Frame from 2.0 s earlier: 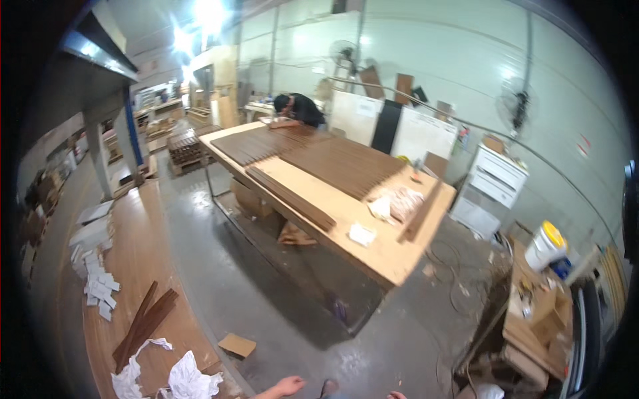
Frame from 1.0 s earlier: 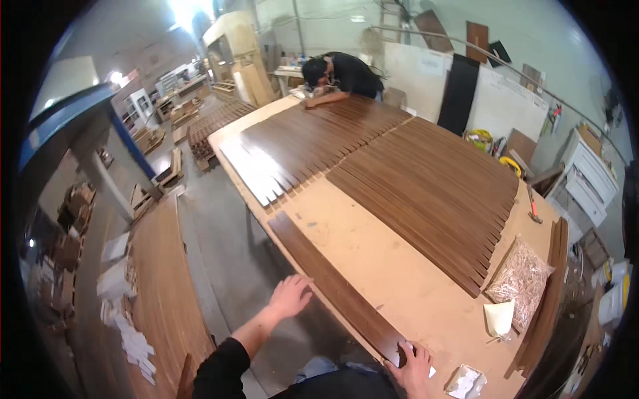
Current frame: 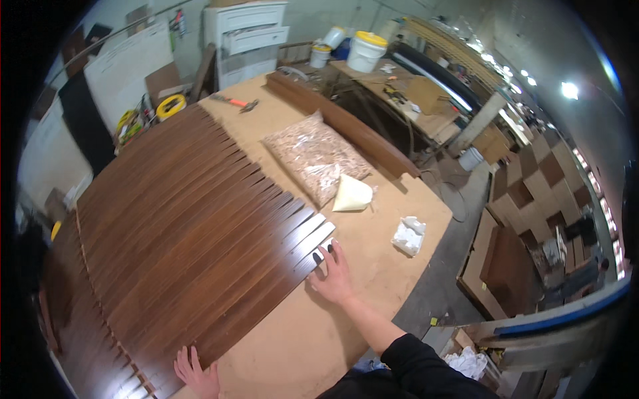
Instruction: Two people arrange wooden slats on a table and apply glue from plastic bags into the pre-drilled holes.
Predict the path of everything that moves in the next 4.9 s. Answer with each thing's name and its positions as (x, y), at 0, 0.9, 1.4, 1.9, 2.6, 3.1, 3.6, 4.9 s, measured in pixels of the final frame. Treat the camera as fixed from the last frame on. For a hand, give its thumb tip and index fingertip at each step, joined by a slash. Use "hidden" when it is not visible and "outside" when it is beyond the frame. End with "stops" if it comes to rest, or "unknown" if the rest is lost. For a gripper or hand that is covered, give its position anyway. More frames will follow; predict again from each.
dark wooden slat: (262, 301) (225, 322) (225, 322) (225, 322) (225, 322) (225, 322) (225, 322) hidden
bunch of dark wooden slats: (345, 120) (352, 126) (338, 132) (339, 130) (381, 141) (355, 262) (288, 353) (326, 288)
left hand: (214, 368)/(191, 350) (335, 282)/(318, 263) (379, 162)/(379, 172) (376, 168)/(372, 174) (396, 167)/(399, 169) (295, 273)/(299, 263) (230, 378)/(243, 367) (157, 381)/(142, 376)
right hand: (310, 274)/(319, 248) (400, 170)/(396, 162) (379, 173)/(371, 171) (382, 173)/(370, 170) (454, 219)/(444, 212) (463, 200)/(451, 198) (371, 233)/(362, 243) (316, 238)/(316, 229)

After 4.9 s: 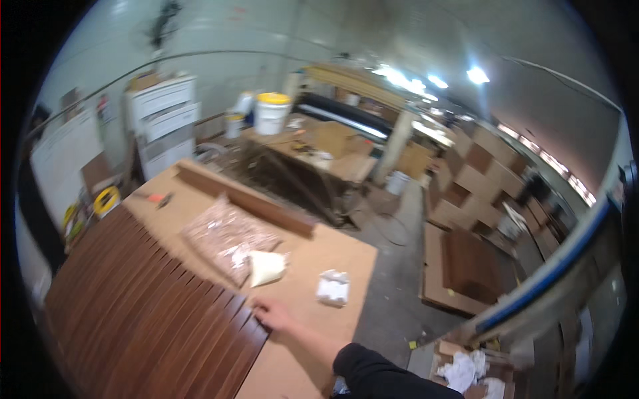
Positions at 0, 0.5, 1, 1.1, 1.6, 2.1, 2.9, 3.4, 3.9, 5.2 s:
bunch of dark wooden slats: (243, 365) (260, 356) (281, 326) (302, 302) (302, 302) (302, 302) (302, 302) (302, 302) (302, 302) hidden
bunch of dark wooden slats: (245, 199) (245, 199) (245, 199) (245, 199) (241, 202) (281, 214) (290, 313) outside outside outside
right hand: (248, 316)/(247, 307) (241, 325)/(241, 310) (293, 278)/(289, 267) (312, 246)/(308, 240) (297, 235)/(295, 237) (350, 251)/(344, 250) (285, 271)/(271, 286) (282, 388)/(263, 386) outside outside

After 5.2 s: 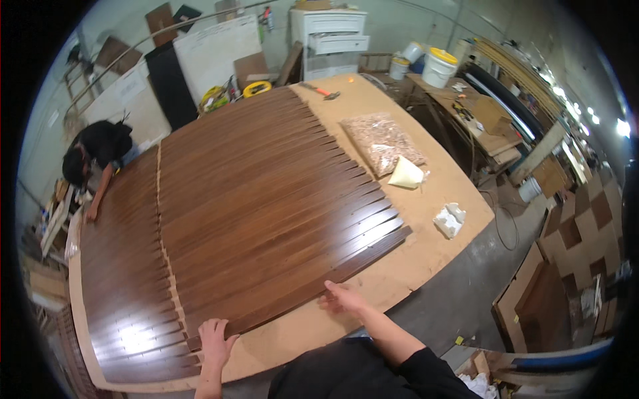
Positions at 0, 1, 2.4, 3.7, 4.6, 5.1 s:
bunch of dark wooden slats: (310, 293) (307, 300) (281, 314) hidden hidden hidden
plastic bag of white glue: (405, 175) (405, 175) (422, 180) outside (105, 385) (104, 370)
left hand: (237, 340)/(226, 322) (286, 327)/(268, 305) (345, 288)/(330, 261) outside outside/(100, 398) (92, 381)/(90, 381)
right hand: (328, 281)/(323, 293) (357, 279)/(356, 287) (405, 199)/(406, 185) outside (111, 387)/(111, 377) (111, 377)/(113, 358)

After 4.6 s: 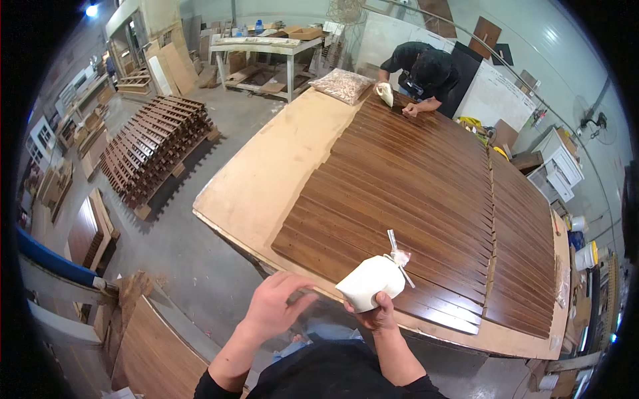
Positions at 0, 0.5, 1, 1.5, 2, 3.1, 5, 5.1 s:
plastic bag of white glue: (371, 283) (364, 250) (375, 214) (355, 266) (343, 255) (316, 248) (317, 222) (316, 222)
left hand: (313, 295)/(310, 286) (308, 246)/(306, 243) (274, 203)/(278, 199) (301, 185)/(302, 174) (209, 207)/(203, 198) unknown
right hand: (381, 294)/(362, 272) (364, 273)/(366, 250) (407, 264)/(393, 227) (383, 312)/(376, 276) (361, 285)/(356, 268) (315, 268)/(340, 262) (321, 243)/(337, 239) (321, 244)/(337, 240)

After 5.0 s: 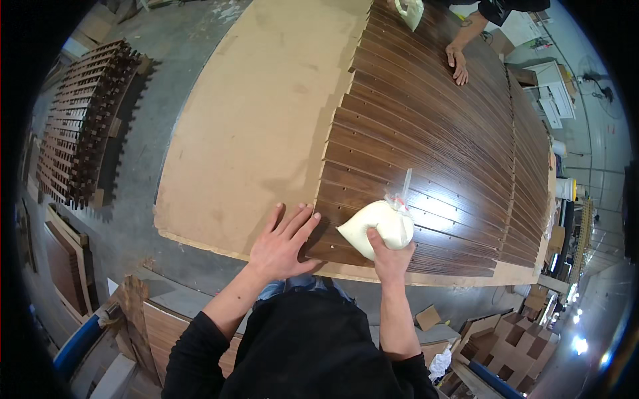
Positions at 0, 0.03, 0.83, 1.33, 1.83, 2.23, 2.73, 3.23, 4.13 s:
plastic bag of white glue: (377, 227) (376, 227) (381, 206) (387, 205) (386, 189) (383, 189) (443, 212) (414, 199) (388, 179)
left hand: (317, 261)/(318, 214) (317, 261)/(318, 214) (318, 262)/(318, 215) (315, 264)/(316, 218) (316, 265)/(319, 218) (317, 265)/(318, 219) (322, 244)/(305, 191) (331, 197)/(322, 149) unknown
right hand: (367, 230)/(382, 216) (366, 230)/(382, 216) (370, 208)/(386, 195) (381, 205)/(399, 191) (379, 188)/(395, 176) (374, 189)/(390, 178) (475, 218)/(443, 178) (435, 205)/(417, 185) (380, 178)/(396, 167)

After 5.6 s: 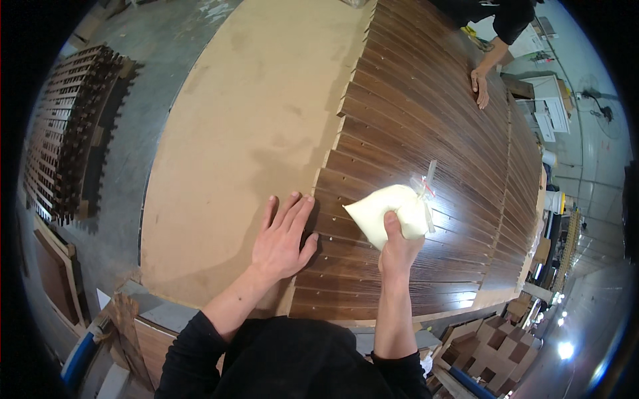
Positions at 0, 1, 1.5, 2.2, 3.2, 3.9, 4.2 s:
plastic bag of white glue: (387, 212) (398, 195) (389, 183) (399, 166) (407, 151) (418, 151) (413, 133)
right hand: (383, 212)/(401, 197) (393, 193)/(409, 181) (381, 180)/(397, 170) (393, 161)/(408, 154) (400, 146)/(415, 141) (415, 144)/(427, 138) (408, 127)/(421, 123)

